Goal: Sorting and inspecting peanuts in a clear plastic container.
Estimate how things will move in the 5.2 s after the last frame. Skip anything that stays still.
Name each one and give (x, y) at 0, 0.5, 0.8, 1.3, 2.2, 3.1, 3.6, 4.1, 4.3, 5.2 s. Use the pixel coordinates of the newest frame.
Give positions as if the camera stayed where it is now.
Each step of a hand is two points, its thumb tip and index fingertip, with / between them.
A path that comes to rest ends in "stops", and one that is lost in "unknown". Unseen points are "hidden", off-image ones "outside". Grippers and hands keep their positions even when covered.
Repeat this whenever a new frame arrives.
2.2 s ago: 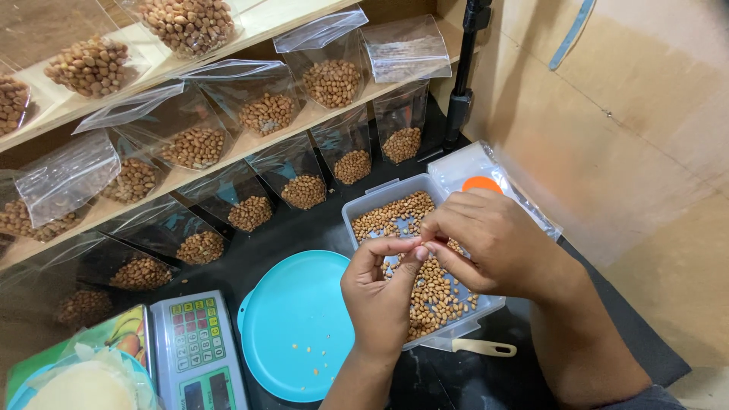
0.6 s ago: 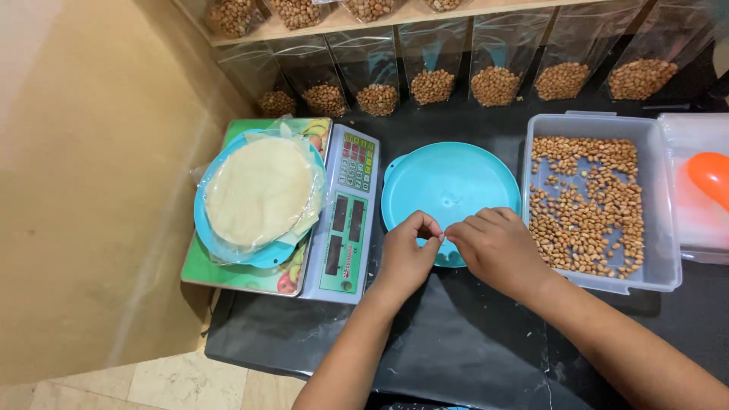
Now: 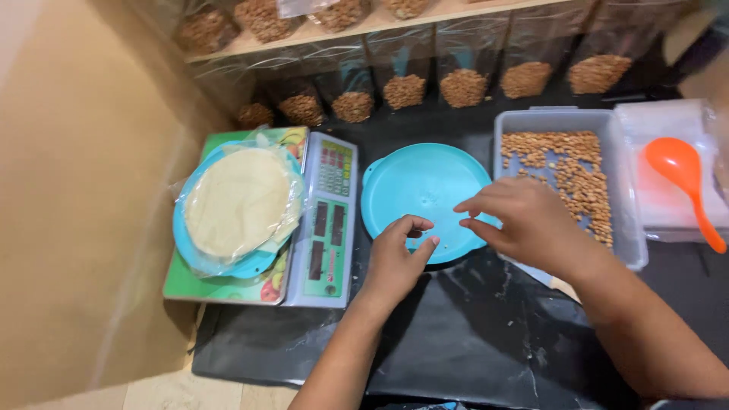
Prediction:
left hand: (436, 240)/(428, 228) (529, 200)/(521, 172) (557, 163)/(554, 140) (530, 188)/(538, 161) (532, 180)/(535, 154) (547, 209)/(545, 205) (548, 213)/(541, 212) (545, 211)/(544, 208) (543, 210)/(542, 207) (543, 210)/(536, 212)
right hand: (466, 225)/(459, 212) (722, 190)/outside (682, 156)/(683, 127) (556, 180)/(546, 174) (554, 176)/(556, 172) (558, 217)/(563, 204) (553, 216)/(559, 207) (559, 214)/(565, 206) (558, 215)/(563, 206) (554, 217)/(563, 207)

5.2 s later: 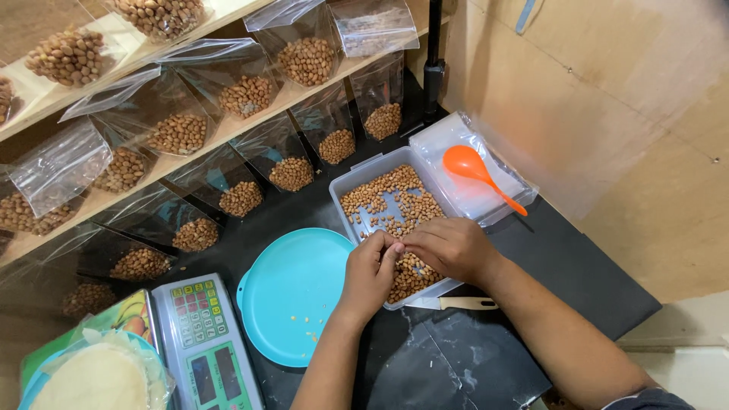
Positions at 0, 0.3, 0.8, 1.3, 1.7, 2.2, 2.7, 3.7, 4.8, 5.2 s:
small peanut: (402, 244) (402, 243) (402, 243) (403, 242) (403, 244) (403, 244) (402, 243) (352, 238) (289, 287) (317, 291)
left hand: (399, 246)/(396, 249) (402, 246)/(397, 248) (403, 245)/(399, 248) (403, 245)/(398, 249) (401, 245)/(397, 246) (400, 246)/(395, 246) (396, 246)/(392, 246) (351, 238)/(355, 239) (289, 290)/(290, 289) (316, 294)/(317, 293)
right hand: (408, 250)/(408, 239) (408, 249)/(409, 238) (411, 246)/(411, 238) (412, 249)/(415, 240) (410, 249)/(411, 240) (409, 249)/(411, 239) (410, 243)/(413, 237) (476, 177)/(484, 179) (323, 287)/(314, 284) (319, 292)/(309, 282)

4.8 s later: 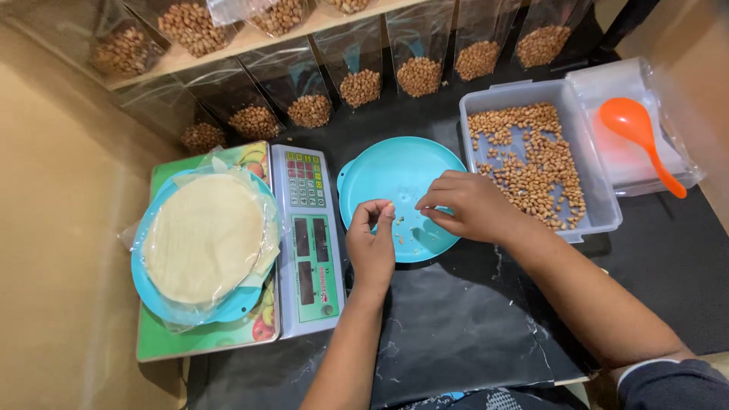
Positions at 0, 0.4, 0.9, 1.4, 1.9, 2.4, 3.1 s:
small peanut: (390, 204) (415, 218) stops
left hand: (390, 207)/(389, 207) (414, 220)/(413, 220) (411, 221)/(414, 216) (420, 225)/(415, 218) (413, 222)/(412, 219) stops

